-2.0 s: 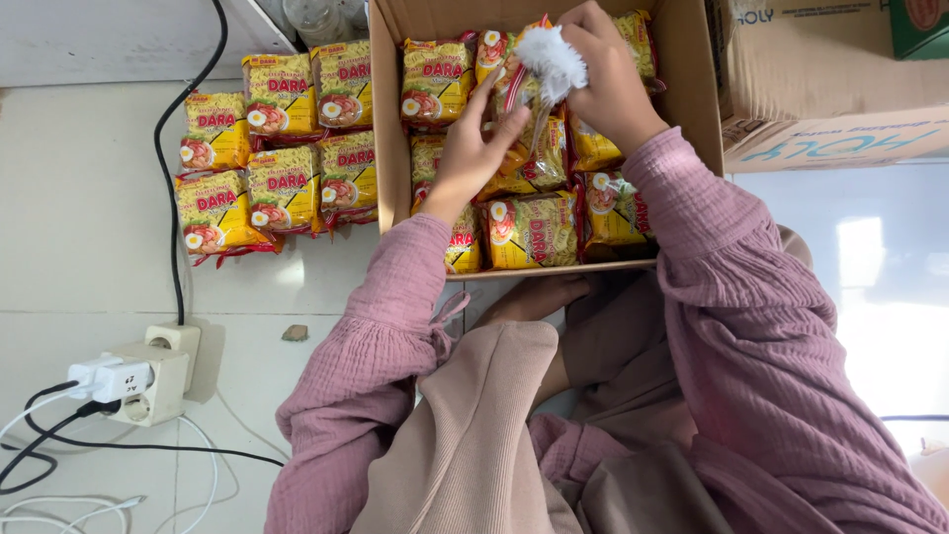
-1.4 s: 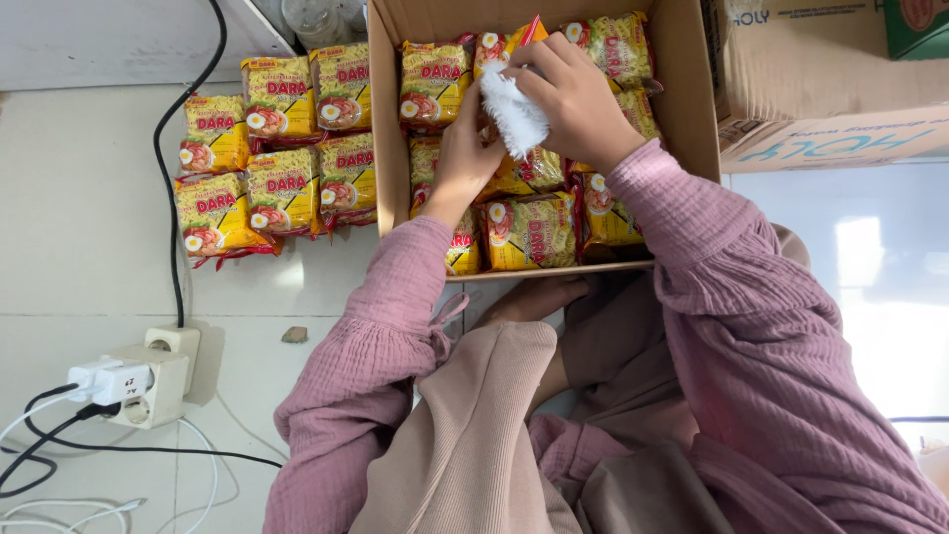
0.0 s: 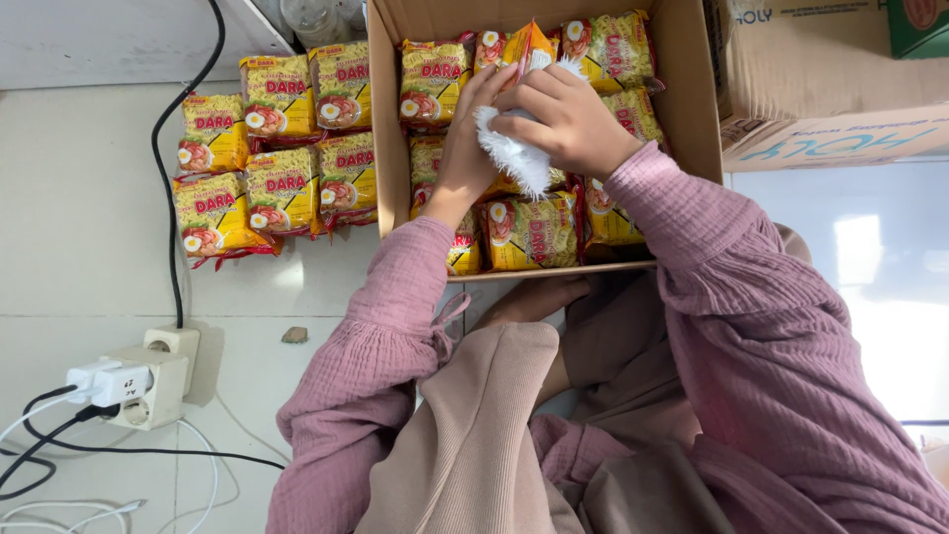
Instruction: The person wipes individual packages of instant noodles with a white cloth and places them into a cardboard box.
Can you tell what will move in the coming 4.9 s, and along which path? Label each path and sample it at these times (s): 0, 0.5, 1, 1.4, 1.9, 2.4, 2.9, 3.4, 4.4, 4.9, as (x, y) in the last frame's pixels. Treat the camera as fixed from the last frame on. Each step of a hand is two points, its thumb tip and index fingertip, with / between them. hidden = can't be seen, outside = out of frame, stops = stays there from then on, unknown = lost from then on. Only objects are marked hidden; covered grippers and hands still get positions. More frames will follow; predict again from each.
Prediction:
white fluffy cloth: (516, 151) (529, 121) (525, 90) (547, 54) (588, 40) (585, 33) (577, 40) (549, 59) (519, 130) (532, 89)
yellow instant noodle packet: (523, 77) (518, 77) (514, 81) (526, 99) (539, 92) (539, 99) (530, 95) (526, 100) (528, 77) (526, 92)
left hand: (518, 115)/(513, 69) (520, 140)/(512, 76) (530, 133)/(501, 72) (538, 144)/(525, 81) (542, 155)/(543, 91) (558, 168)/(545, 90) (535, 123)/(525, 81) (550, 149)/(526, 85) (519, 140)/(497, 70) (542, 138)/(499, 70)
right hand: (504, 116)/(495, 120) (504, 95)/(508, 83) (539, 102)/(528, 84) (570, 66)/(544, 42) (579, 17)/(582, 66) (547, 41)/(563, 41) (560, 35)/(558, 23) (564, 56)/(569, 56) (508, 125)/(514, 124) (527, 76)/(539, 79)

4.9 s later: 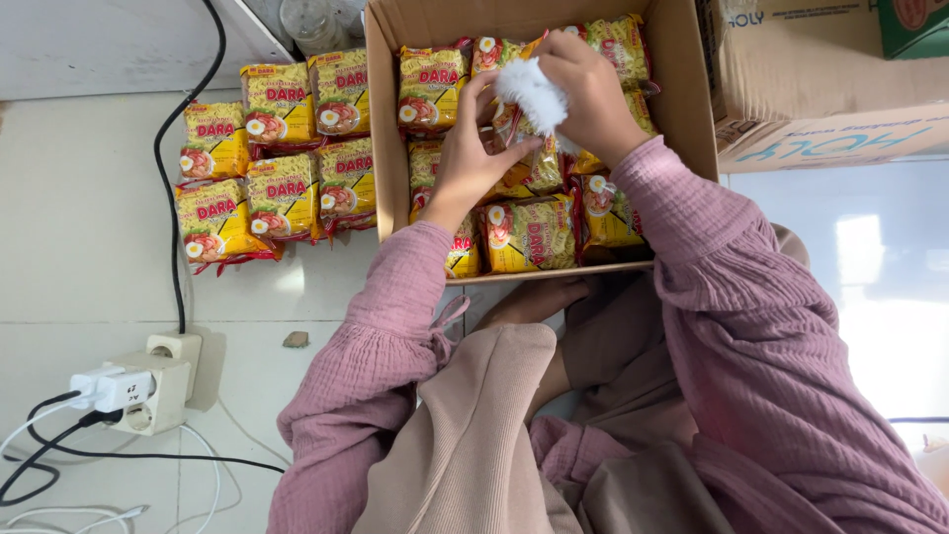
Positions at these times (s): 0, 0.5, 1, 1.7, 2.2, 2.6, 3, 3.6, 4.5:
white fluffy cloth: (531, 95) (559, 52) (560, 53) (538, 103) (565, 51) (562, 51) (568, 47) (576, 42) (544, 80)
left hand: (542, 144)/(498, 77) (539, 140)/(528, 99) (541, 144)/(521, 104) (541, 146)/(516, 102) (539, 154)/(524, 116) (542, 154)/(527, 114) (543, 155)/(527, 116) (547, 155)/(532, 114) (543, 151)/(524, 116)
right hand: (526, 83)/(538, 85) (537, 46)/(554, 60) (539, 47)/(554, 57) (540, 90)/(557, 95) (531, 66)/(540, 65) (531, 57)/(560, 69) (538, 48)/(574, 68) (545, 37)/(567, 56) (546, 78)/(554, 68)

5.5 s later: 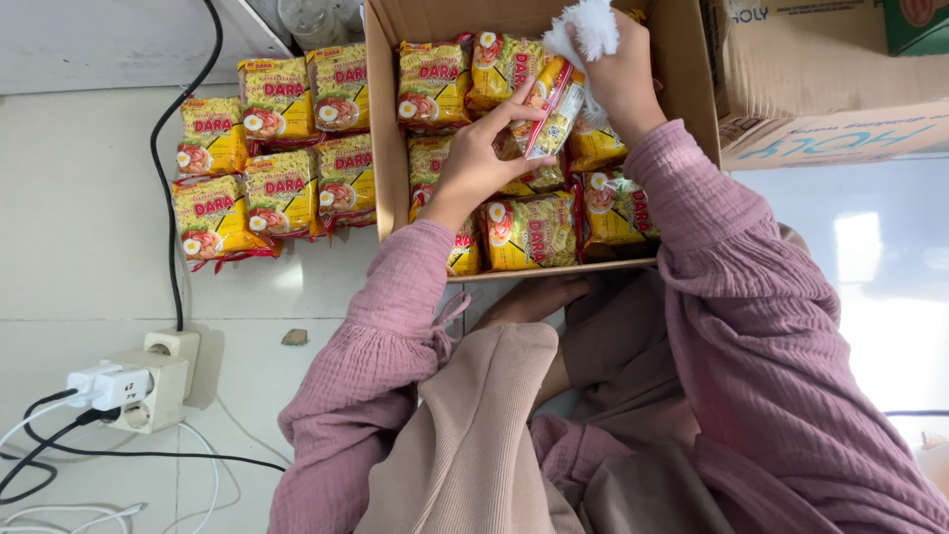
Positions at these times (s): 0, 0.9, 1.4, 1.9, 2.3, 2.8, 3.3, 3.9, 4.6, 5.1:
white fluffy cloth: (586, 33) (540, 96) (538, 100) (550, 73) (578, 33) (587, 43) (600, 29) (646, 19) (517, 117) (543, 70)
yellow instant noodle packet: (547, 104) (527, 88) (517, 78) (530, 91) (538, 99) (538, 102) (543, 102) (541, 95) (530, 77) (527, 102)
left hand: (553, 161)/(542, 121) (541, 138)/(514, 97) (529, 123)/(503, 85) (542, 134)/(517, 102) (545, 149)/(528, 109) (544, 151)/(527, 113) (548, 156)/(533, 115) (545, 151)/(530, 115) (525, 141)/(494, 82) (544, 141)/(495, 71)
right hand: (570, 21)/(581, 49) (524, 94)/(546, 95) (535, 104)/(544, 104) (586, 62)/(569, 63) (553, 37)/(570, 52) (546, 55)/(555, 33) (552, 37)/(566, 21) (589, 7)/(593, 1) (519, 116)/(508, 98) (561, 82)/(552, 51)

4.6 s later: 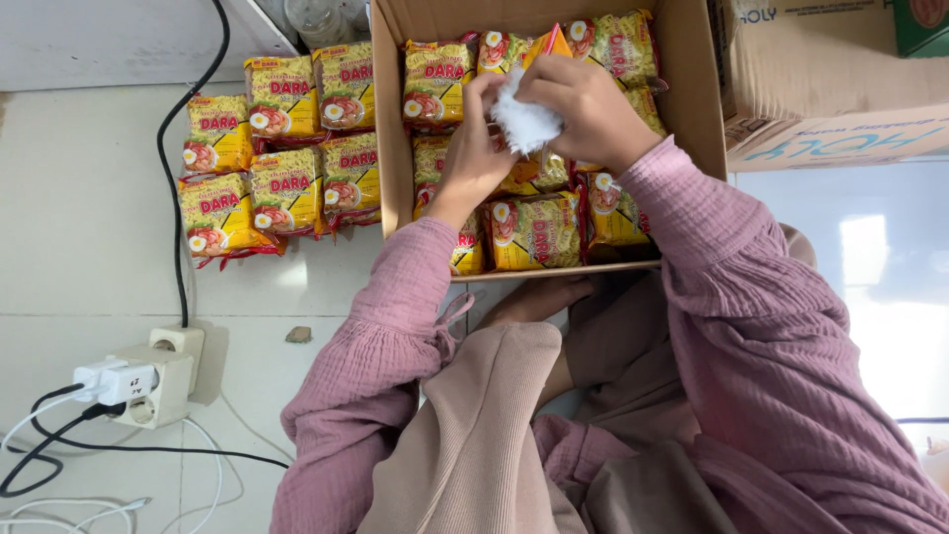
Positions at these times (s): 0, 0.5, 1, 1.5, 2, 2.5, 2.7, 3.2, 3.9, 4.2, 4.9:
white fluffy cloth: (525, 117) (551, 70) (514, 147) (539, 118) (530, 138) (565, 60) (561, 63) (544, 107) (533, 134) (548, 113) (540, 117)
yellow instant noodle packet: (538, 77) (535, 102) (539, 75) (545, 83) (546, 79) (544, 96) (542, 95) (549, 81) stops
left hand: (533, 141)/(502, 81) (552, 141)/(503, 70) (525, 118)/(505, 61) (536, 143)/(524, 82) (535, 134)/(539, 95) (537, 129)/(543, 99) (527, 124)/(529, 103) (524, 119)/(525, 106) (515, 136)/(538, 97) (526, 123)/(530, 99) (523, 119)/(514, 113)
right hand: (527, 116)/(516, 98) (569, 82)/(561, 51) (511, 136)/(506, 120) (534, 109)/(528, 100) (522, 129)/(524, 137) (583, 61)/(570, 46) (581, 64)/(562, 34) (529, 98)/(538, 96) (518, 127)/(526, 129) (519, 101)/(536, 104) (511, 111)/(523, 109)

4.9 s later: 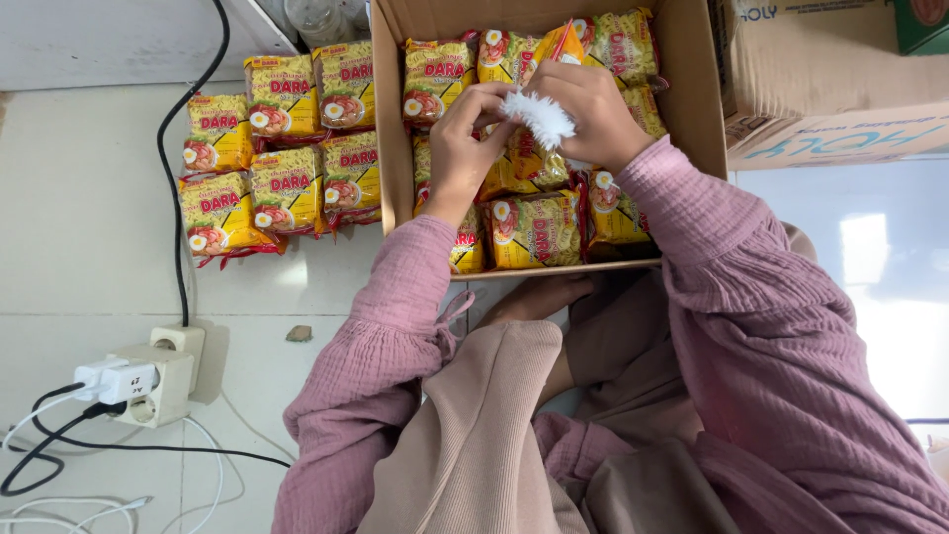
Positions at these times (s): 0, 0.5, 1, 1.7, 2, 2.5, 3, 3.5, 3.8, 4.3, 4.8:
white fluffy cloth: (538, 117) (523, 135) (536, 116) (596, 31) (587, 50) (570, 71) (576, 62) (563, 59) (581, 47) (594, 56) (602, 35)
yellow instant noodle packet: (552, 76) (546, 73) (546, 75) (542, 97) (535, 102) (526, 115) (528, 121) (519, 115) (517, 103) (530, 98) (543, 91)
left hand: (522, 119)/(512, 113) (507, 136)/(505, 71) (519, 123)/(504, 65) (554, 142)/(533, 126) (524, 110)/(516, 109) (547, 136)/(507, 87) (545, 144)/(520, 89) (534, 143)/(504, 77) (521, 139)/(487, 72) (545, 144)/(511, 60) (544, 136)/(542, 83)
right hand: (509, 111)/(522, 109) (517, 127)/(507, 117) (532, 108)/(515, 92) (573, 19)/(587, 50) (575, 27)/(582, 50) (540, 74)/(560, 69) (540, 55)/(552, 57) (538, 66)/(548, 58) (564, 42)/(559, 45) (558, 33)/(546, 35) (566, 39)/(574, 35)

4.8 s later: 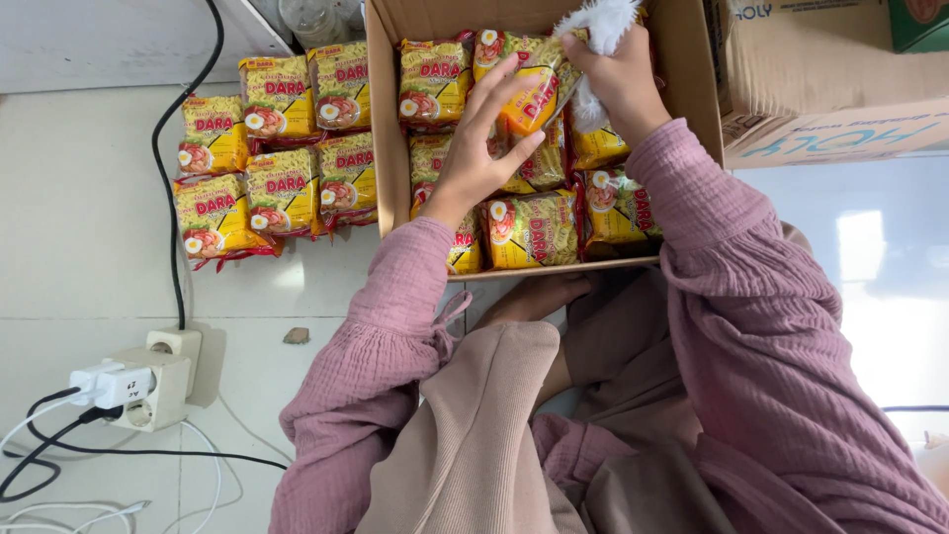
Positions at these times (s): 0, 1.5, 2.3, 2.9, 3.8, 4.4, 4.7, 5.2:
white fluffy cloth: (598, 33) (565, 48) (512, 114) (523, 119) (521, 113) (537, 78) (542, 83) (556, 95)
yellow instant noodle packet: (540, 89) (522, 97) (475, 68) (475, 63) (468, 49) (454, 44) (457, 49) (480, 75)
left hand: (541, 134)/(538, 81) (541, 131)/(485, 53) (487, 94)/(469, 65) (483, 87)/(472, 69) (478, 82)/(434, 51) (470, 82)/(424, 57) (477, 86)/(433, 61) (474, 83)/(442, 71)
right hand: (562, 37)/(570, 33) (550, 71)/(552, 54) (515, 116)/(497, 92) (517, 114)/(502, 92) (528, 101)/(508, 85) (510, 99)/(528, 57) (517, 92)/(517, 73) (522, 99)/(522, 69)

